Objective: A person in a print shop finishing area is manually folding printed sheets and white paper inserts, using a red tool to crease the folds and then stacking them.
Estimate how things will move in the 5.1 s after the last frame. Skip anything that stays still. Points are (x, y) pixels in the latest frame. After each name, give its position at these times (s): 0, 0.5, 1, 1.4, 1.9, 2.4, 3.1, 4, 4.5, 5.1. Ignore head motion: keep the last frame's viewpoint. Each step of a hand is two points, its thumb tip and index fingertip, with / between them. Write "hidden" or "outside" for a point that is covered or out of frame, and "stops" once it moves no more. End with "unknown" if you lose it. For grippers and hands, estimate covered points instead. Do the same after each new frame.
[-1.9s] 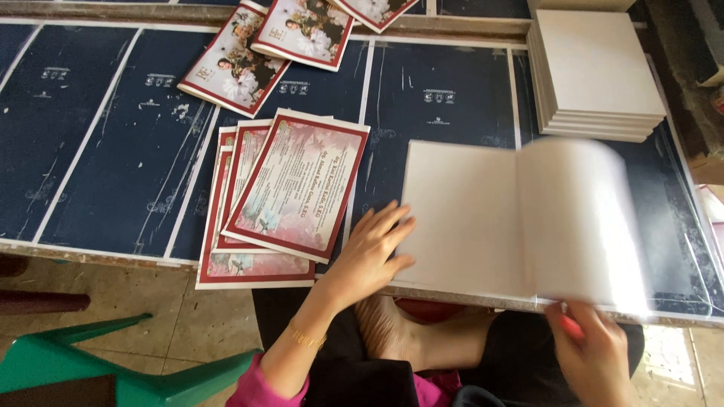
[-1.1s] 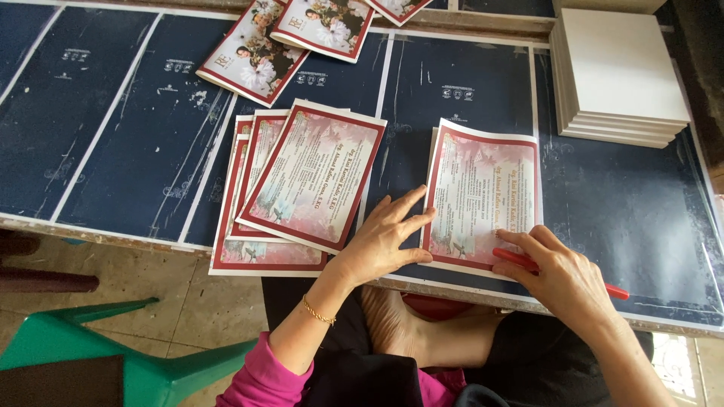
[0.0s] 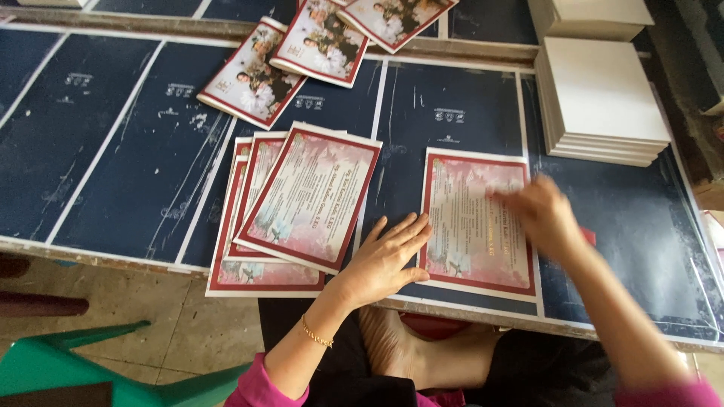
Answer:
red creasing tool: (549, 219) (525, 311) (549, 204) (553, 205) (532, 261) (461, 332) (483, 288) (668, 150) (666, 114) (558, 244)
red-bordered printed invitation sheet: (477, 224) (457, 221) (285, 183) stops
red-bordered printed invitation sheet: (255, 76) (255, 76) (255, 76) (251, 67) (450, 244) (477, 258) (491, 233) (504, 230) (503, 230) (557, 235)
white paper insert: (605, 88) (605, 88) (605, 88) (605, 88) (605, 88) (605, 88) (605, 88) (605, 88) (601, 90) (464, 183)
left hand: (431, 276)/(433, 229) (421, 221)/(406, 191) (250, 149)/(224, 124) (212, 89)/(196, 67) (471, 296)/(485, 287) (354, 233)/(353, 206) (442, 268)/(445, 265) (391, 257)/(391, 233) (384, 254)/(388, 237) (409, 236)/(409, 213)
right hand: (511, 200)/(495, 196) (497, 291)/(469, 278) (557, 210)/(549, 192) (560, 214)/(558, 191) (502, 247)/(504, 242) (417, 334)/(434, 331) (451, 293)/(493, 305) (641, 157)/(674, 176) (622, 127)/(666, 140) (522, 254)/(537, 243)

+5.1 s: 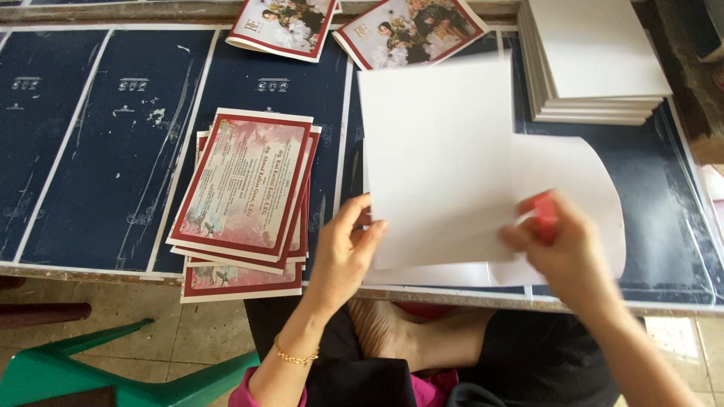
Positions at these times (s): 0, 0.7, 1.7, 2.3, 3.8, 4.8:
red creasing tool: (544, 218) (518, 248) (686, 221) (483, 225) (498, 155) (412, 79)
red-bordered printed invitation sheet: (543, 209) (492, 211) (514, 197) (436, 194) (441, 199) (263, 180)
white paper insert: (439, 162) (422, 212) (427, 205) (378, 154) hidden hidden
left hand: (384, 224)/(382, 200) (374, 246)/(376, 208) (391, 255)/(382, 201) (390, 246)/(381, 186) (393, 256)/(390, 210) (231, 175)/(198, 138)
right hand: (507, 232)/(523, 219) (484, 253)/(491, 234) (675, 179)/(663, 188) (449, 247)/(467, 196) (465, 136)/(474, 146) (383, 98)/(400, 67)

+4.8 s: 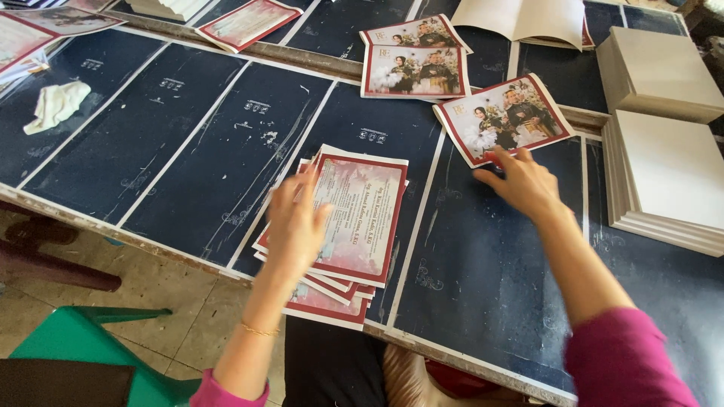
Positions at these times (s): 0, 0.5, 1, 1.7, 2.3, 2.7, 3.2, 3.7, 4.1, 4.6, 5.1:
red creasing tool: (503, 163) (543, 368) outside (706, 383) outside outside (573, 337) (564, 337) (562, 332) outside (570, 360)
red-bordered printed invitation sheet: (502, 119) (542, 287) (571, 330) (577, 306) (553, 287) (554, 290) (595, 303) (544, 294) (539, 295) (553, 335) (523, 286)
white paper insert: (673, 167) (673, 167) (673, 167) (673, 167) (682, 165) outside (496, 265) (481, 275) (477, 275) (487, 309) (471, 264)
left hand: (331, 205)/(316, 168) (520, 347)/(504, 297) (519, 374)/(512, 368) (491, 315)/(483, 317) (428, 315)/(433, 290) (445, 297)/(433, 303) (420, 290)/(427, 262) (418, 288)/(431, 246) (429, 321)/(435, 268) (426, 347)/(441, 294) (453, 281)/(467, 252)
right hand: (475, 172)/(493, 149) (524, 375)/(523, 365) outside/(527, 404) (666, 361)/(655, 361) (692, 203)/outside outside (523, 331)/(544, 320) (523, 335)/(546, 320) (525, 333)/(526, 300) outside (524, 343)/(522, 301)

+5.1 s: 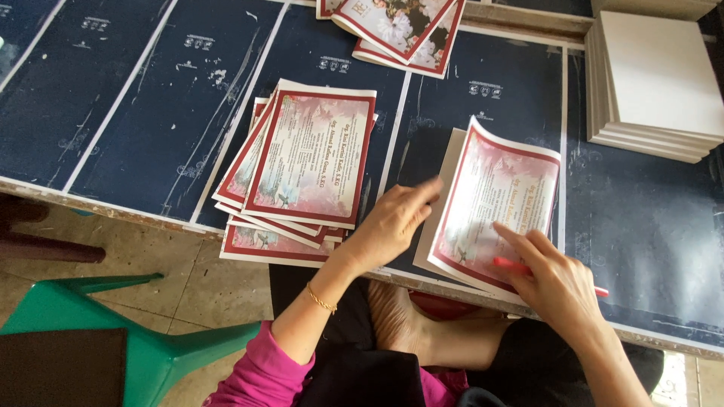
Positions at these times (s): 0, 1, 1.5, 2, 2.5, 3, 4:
red creasing tool: (543, 277) (472, 270) (531, 261) (574, 158) (461, 102) (507, 167) (486, 313)
red-bordered printed invitation sheet: (496, 209) (492, 211) (489, 215) (506, 217) (349, 161) (305, 160) (306, 163)
red-bordered printed invitation sheet: (419, 52) (419, 52) (419, 52) (419, 52) (419, 52) (442, 106) (525, 218)
white paper insert: (441, 192) (446, 147) hidden hidden hidden hidden hidden
left hand: (426, 213)/(439, 183) (428, 260)/(435, 181) (430, 258)/(441, 212) (455, 244)/(460, 190) (296, 158)/(296, 122) (311, 166)/(311, 136) (443, 238)/(453, 225)
right hand: (499, 267)/(497, 226) (451, 261)/(424, 239) (483, 244)/(458, 241) (551, 137)/(553, 128) (446, 91)/(447, 74) (473, 168)/(484, 161) (454, 295)/(461, 275)

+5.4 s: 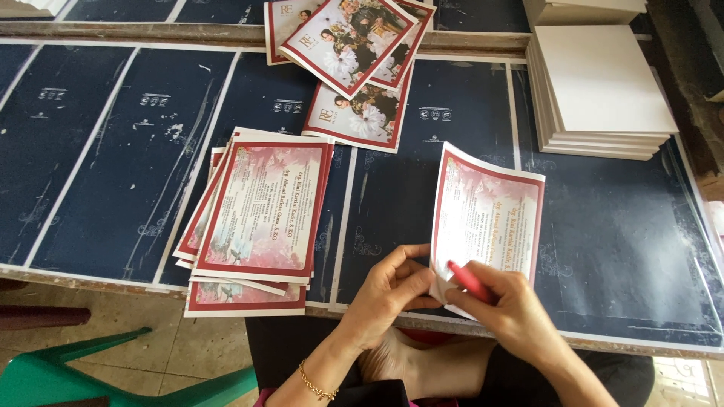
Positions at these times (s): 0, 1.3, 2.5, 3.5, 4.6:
red creasing tool: (472, 283) hidden (501, 271) (570, 366) (490, 274)
red-bordered printed invitation sheet: (486, 232) (471, 231) (476, 238) (493, 258) (450, 225)
white paper insert: (603, 78) hidden (410, 235) (423, 253) (399, 177)
left hand: (433, 273)/(440, 256) (373, 259)/(374, 250) (359, 284)/(370, 246) (365, 288)/(381, 254) (398, 281)/(392, 209)

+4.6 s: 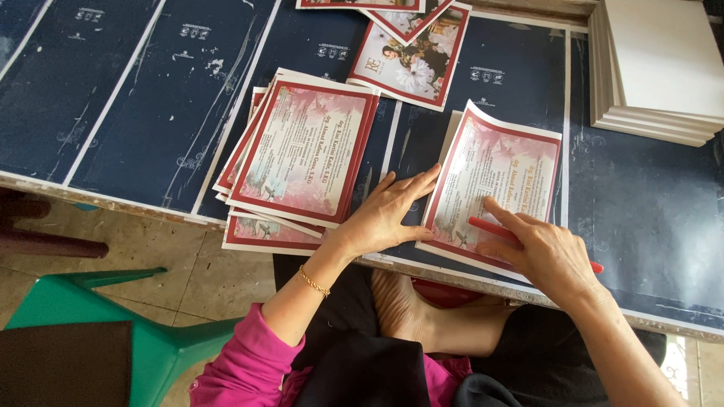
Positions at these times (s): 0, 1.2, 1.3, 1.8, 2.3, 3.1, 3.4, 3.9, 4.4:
red creasing tool: (529, 242) (490, 127) (492, 120) (560, 189) (522, 277) (603, 223) (610, 228) (613, 225) (514, 296)
red-bordered printed invitation sheet: (494, 190) (489, 201) (490, 198) (491, 196) (495, 195) (319, 141) stops
red-bordered printed invitation sheet: hidden hidden hidden hidden hidden outside outside outside (517, 243)
left hand: (433, 240)/(438, 168) (434, 241)/(440, 164) (434, 242)/(439, 168) (426, 235)/(451, 216) (446, 199)/(441, 159) (331, 86)/(310, 37) (386, 18)/(372, 4) (478, 4)/outside (426, 244)/(439, 227)
right hand: (477, 247)/(482, 200) (465, 119)/(470, 125) (466, 117)/(472, 119) (531, 175)/(522, 168) (500, 267)/(494, 263) (554, 221)/(593, 200) (563, 216)/(595, 202) (579, 213)/(604, 205) (456, 297)/(463, 274)

